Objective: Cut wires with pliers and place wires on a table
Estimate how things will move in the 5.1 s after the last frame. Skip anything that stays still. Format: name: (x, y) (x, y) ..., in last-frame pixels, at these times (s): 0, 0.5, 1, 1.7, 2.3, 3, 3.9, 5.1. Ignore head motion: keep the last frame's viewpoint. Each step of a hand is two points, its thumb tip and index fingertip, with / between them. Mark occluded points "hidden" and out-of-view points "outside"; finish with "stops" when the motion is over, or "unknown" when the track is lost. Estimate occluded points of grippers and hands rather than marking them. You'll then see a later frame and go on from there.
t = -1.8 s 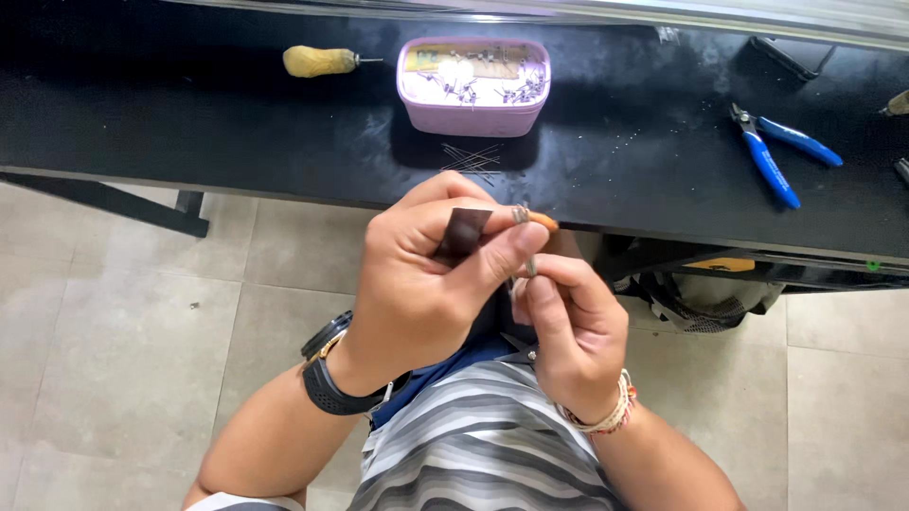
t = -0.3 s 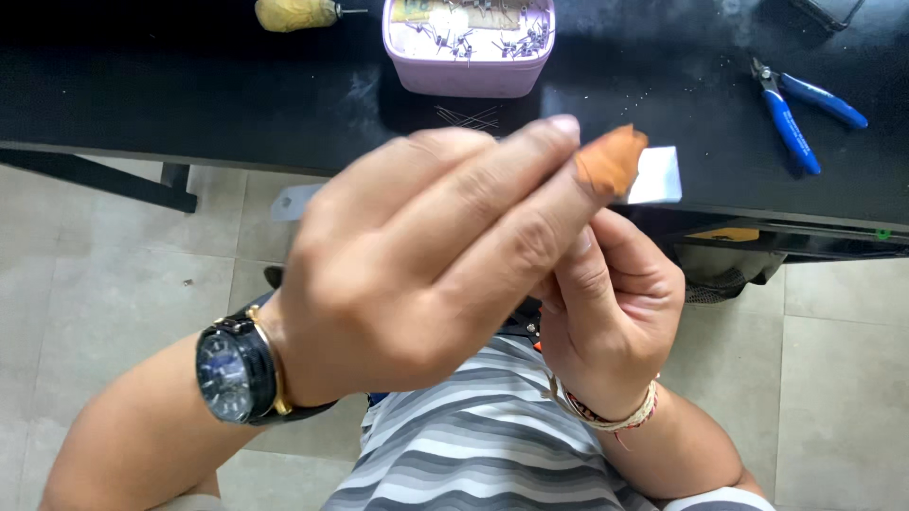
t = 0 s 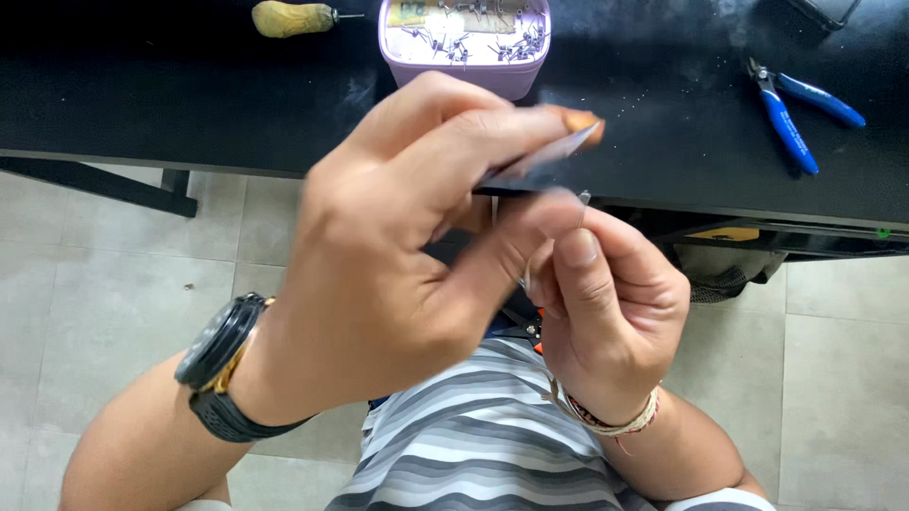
steel ruler: (543, 156) (431, 273) (376, 330) (379, 335) (389, 315) (406, 313) (406, 315) (416, 332)
bundle of long thin wires: (584, 200) (562, 208) (409, 335) (408, 339) (435, 273) (453, 267) (453, 267) (466, 283)
orange-handled pliers: (537, 338) (537, 338) (537, 338) (537, 338) (537, 338) (537, 338) (520, 341) (439, 335)
left hand: (552, 187)/(580, 142) (516, 239)/(524, 169) (363, 285)/(392, 341) (376, 339)/(380, 386) (374, 334)/(384, 359) (405, 316)/(412, 300) (401, 321)/(412, 333) (410, 337)/(427, 344)
right hand: (580, 243)/(549, 222) (563, 241)/(545, 234) (429, 323)/(432, 331) (414, 335)/(419, 348) (438, 308)/(434, 300) (424, 305)/(413, 319) (549, 372)/(509, 330) (469, 371)/(458, 330)

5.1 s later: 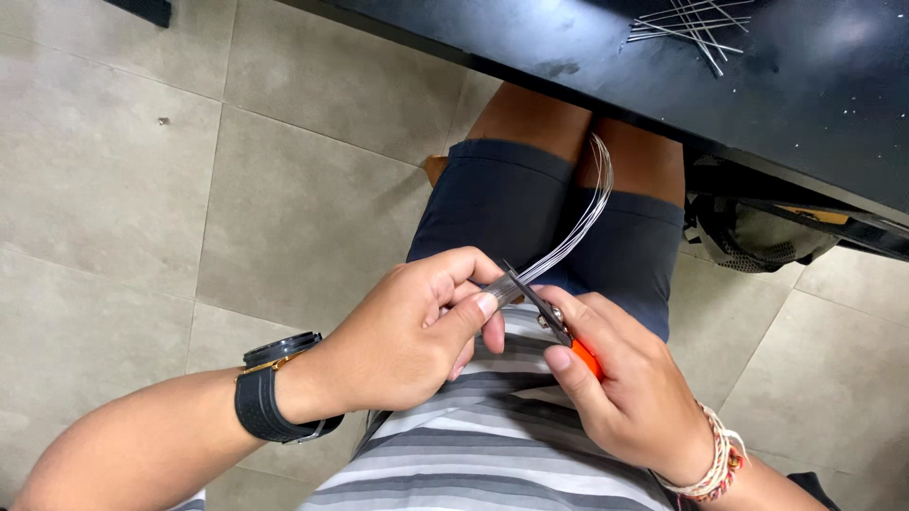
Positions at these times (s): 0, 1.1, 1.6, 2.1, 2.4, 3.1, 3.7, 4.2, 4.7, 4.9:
steel ruler: (497, 292) (657, 45) outside outside (680, 57) (769, 198) (815, 221) (883, 264) hidden hidden
bundle of long thin wires: (571, 238) (653, 193) (703, 189) (732, 191) outside hidden hidden hidden hidden hidden
orange-handled pliers: (565, 335) (623, 293) (646, 309) stops
bunch of short cut wires: hidden (746, 76) outside hidden hidden hidden hidden hidden hidden hidden
left hand: (491, 298)/(509, 310) (684, 49)/(723, 55) outside (592, 40)/outside (641, 170)/(669, 132) outside/(867, 257) outside outside unknown
right hand: (555, 353)/(541, 291) (585, 314)/(594, 272) (576, 185)/(601, 140) (590, 166)/(586, 152) (633, 187)/(632, 182) (696, 279)/(696, 247) (783, 282)/(754, 235) (801, 251)/(786, 232) outside/(859, 224) outside/(893, 232)

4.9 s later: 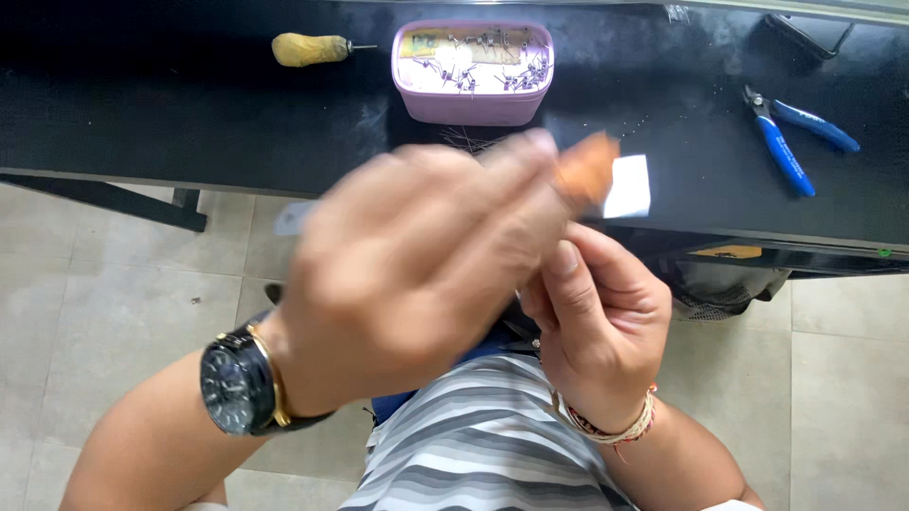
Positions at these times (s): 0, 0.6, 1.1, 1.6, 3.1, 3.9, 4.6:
steel ruler: (625, 187) (667, 181) (570, 225) (619, 176) (566, 219) (393, 274) (337, 367)
bundle of long thin wires: hidden hidden (586, 249) (604, 247) (617, 236) (372, 223) (223, 325)
left hand: (548, 240)/(588, 176) (602, 245)/(608, 185) (574, 241)/(579, 217) (539, 205)/(601, 119) (603, 254)/(605, 220) (381, 294)/(397, 281) (346, 308)/(373, 378)
right hand: (562, 257)/(540, 234) (589, 252)/(560, 244) (582, 259)/(554, 238) (585, 260)/(555, 244) (603, 271)/(561, 260) (516, 228)/(503, 236) (405, 340)/(415, 361)

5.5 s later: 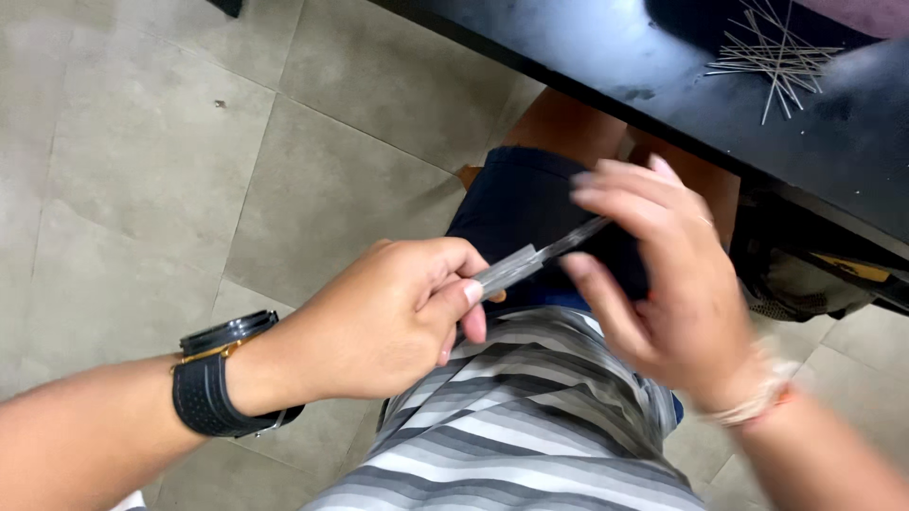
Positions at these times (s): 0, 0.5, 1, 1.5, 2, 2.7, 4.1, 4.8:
steel ruler: (500, 273) (523, 257) (537, 243) (532, 246) (542, 262) (540, 273) outside (586, 10)
bundle of long thin wires: (568, 240) (580, 217) (577, 206) (576, 211) (596, 228) (603, 239) (622, 259) (583, 241)
orange-handled pliers: (674, 332) (674, 332) (674, 332) (673, 324) (606, 318) (600, 326) (663, 328) (659, 338)
left hand: (474, 282)/(479, 328) (511, 266)/(517, 285) (529, 245)/(541, 230) (522, 251)/(530, 268) (533, 267)/(540, 289) (530, 274)/(542, 292) (825, 42)/(877, 55) (758, 73)/(813, 80)
right hand: (571, 269)/(580, 209) (553, 236)/(566, 283) (562, 264)/(555, 242) (654, 350)/(684, 295) (588, 327)/(569, 275) (580, 339)/(574, 295) (630, 341)/(636, 297) (616, 204)/(610, 200)

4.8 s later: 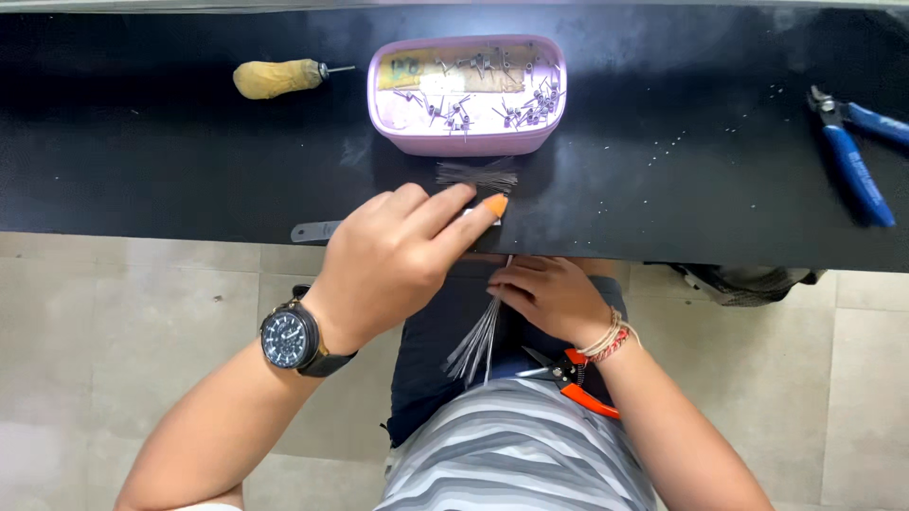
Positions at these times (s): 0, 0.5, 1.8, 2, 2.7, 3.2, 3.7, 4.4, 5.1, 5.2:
steel ruler: (321, 231) hidden (474, 352) (555, 327) (593, 368) (490, 365) (403, 339) (361, 417) (382, 381) (381, 380)
bundle of long thin wires: (486, 324) (551, 254) (540, 293) (541, 297) (562, 308) (553, 322) (479, 289) (384, 401) (411, 344) (420, 329)
left hand: (454, 213)/(490, 204) (512, 317)/(508, 279) (452, 345)/(458, 322) (486, 378)/(512, 305) (488, 399)/(549, 336) (529, 384)/(534, 365) (383, 361)/(398, 348) (346, 387)/(386, 430) (368, 400)/(370, 425) (366, 400)/(372, 426)
right hand: (493, 287)/(491, 284) (523, 294)/(517, 299) (545, 331)/(522, 304) (544, 336)/(519, 307) (562, 347)/(534, 317) (560, 340)/(547, 306) (497, 313)/(487, 311) (405, 394)/(415, 406) (417, 368)/(399, 320) (436, 355)/(437, 327)

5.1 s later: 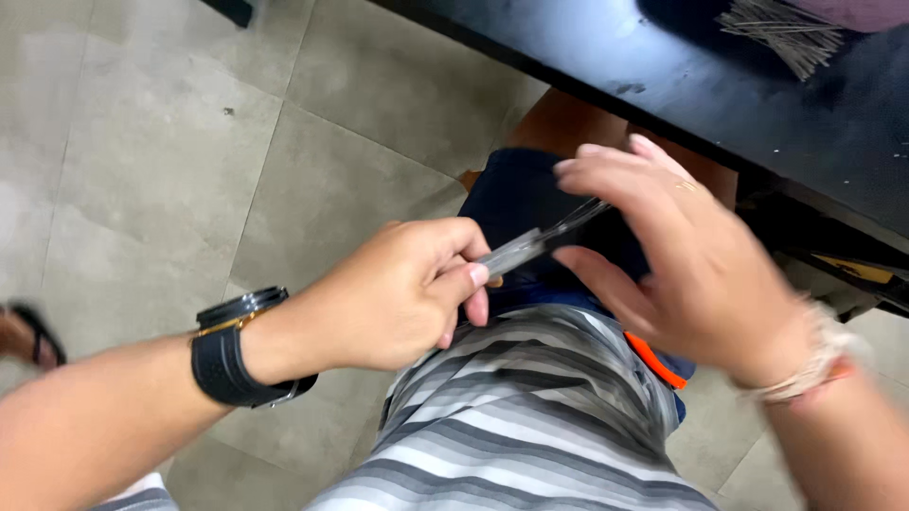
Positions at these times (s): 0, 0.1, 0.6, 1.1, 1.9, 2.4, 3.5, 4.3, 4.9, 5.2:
steel ruler: (507, 255) (507, 254) (541, 256) (553, 242) (565, 259) (565, 273) (569, 267) outside (690, 55) hidden
bundle of long thin wires: (568, 224) (588, 210) (609, 201) (608, 194) (628, 214) (632, 225) (699, 197) (699, 197) (641, 220) (772, 195)
orange-handled pliers: (653, 359) (653, 359) (653, 359) (653, 359) (640, 331) (623, 330) (622, 333) (673, 331) stops
bunch of short cut wires: hidden hidden hidden hidden hidden hidden (572, 265) (849, 53) hidden hidden
left hand: (482, 270)/(479, 299) (480, 269)/(480, 300) (532, 266)/(529, 275) (544, 245)/(555, 226) (555, 265)/(556, 282) (561, 278)/(561, 297) (563, 273)/(567, 292) (829, 11)/(870, 5) (663, 73)/(696, 49) (679, 179)/(711, 152)
right hand: (568, 255)/(577, 189) (592, 249)/(610, 216) (570, 226)/(549, 248) (601, 282)/(624, 229) (634, 344)/(612, 292) (609, 335)/(585, 283) (605, 342)/(598, 301) (666, 274)/(685, 236) (638, 182)/(632, 169) (687, 187)/(671, 185)

